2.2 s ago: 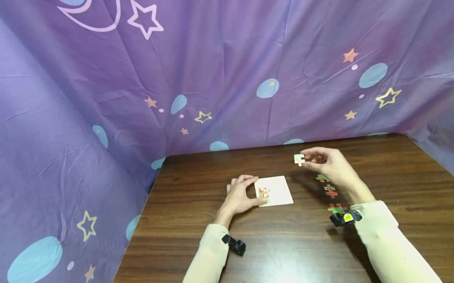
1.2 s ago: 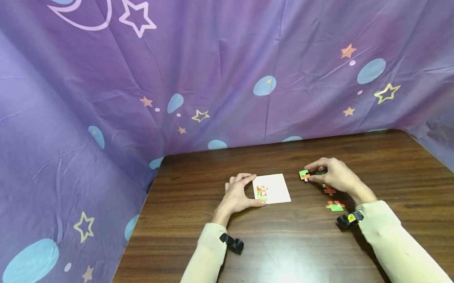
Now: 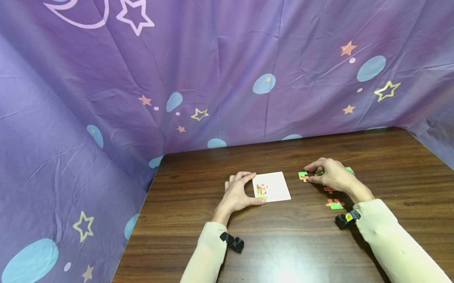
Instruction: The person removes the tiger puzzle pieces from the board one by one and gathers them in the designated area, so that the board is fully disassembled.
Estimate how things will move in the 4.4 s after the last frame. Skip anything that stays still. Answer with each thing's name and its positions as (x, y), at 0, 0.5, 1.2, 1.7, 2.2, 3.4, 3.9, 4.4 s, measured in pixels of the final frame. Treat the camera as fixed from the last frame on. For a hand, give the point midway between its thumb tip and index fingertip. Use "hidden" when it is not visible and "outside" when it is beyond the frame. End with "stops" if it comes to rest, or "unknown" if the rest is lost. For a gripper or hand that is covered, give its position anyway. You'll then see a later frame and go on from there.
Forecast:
right hand: (309, 174) (309, 167) (280, 161) (263, 185) (264, 188) (269, 184) stops

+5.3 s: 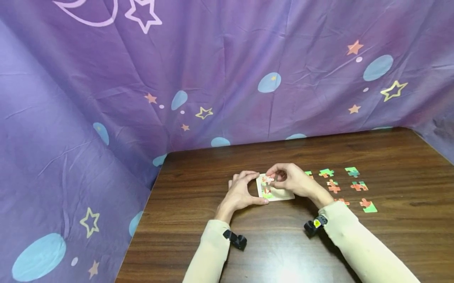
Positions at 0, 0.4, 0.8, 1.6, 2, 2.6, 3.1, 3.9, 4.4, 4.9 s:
orange and white edge puzzle piece: (268, 179) (287, 166) (312, 169) (312, 189) stops
right hand: (275, 180) (294, 166) (318, 167) (317, 187) (317, 188) (317, 188) (320, 184) (298, 172) (278, 185) (276, 193)

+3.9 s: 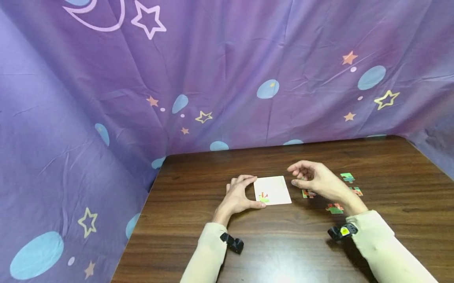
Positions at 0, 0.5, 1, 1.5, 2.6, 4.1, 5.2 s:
light green corner puzzle piece: (264, 198) (264, 198) (264, 198) (264, 199) (264, 197) (267, 189) (311, 194)
right hand: (294, 176) (275, 188) (273, 196) (273, 198) (271, 197) (274, 188) (314, 191)

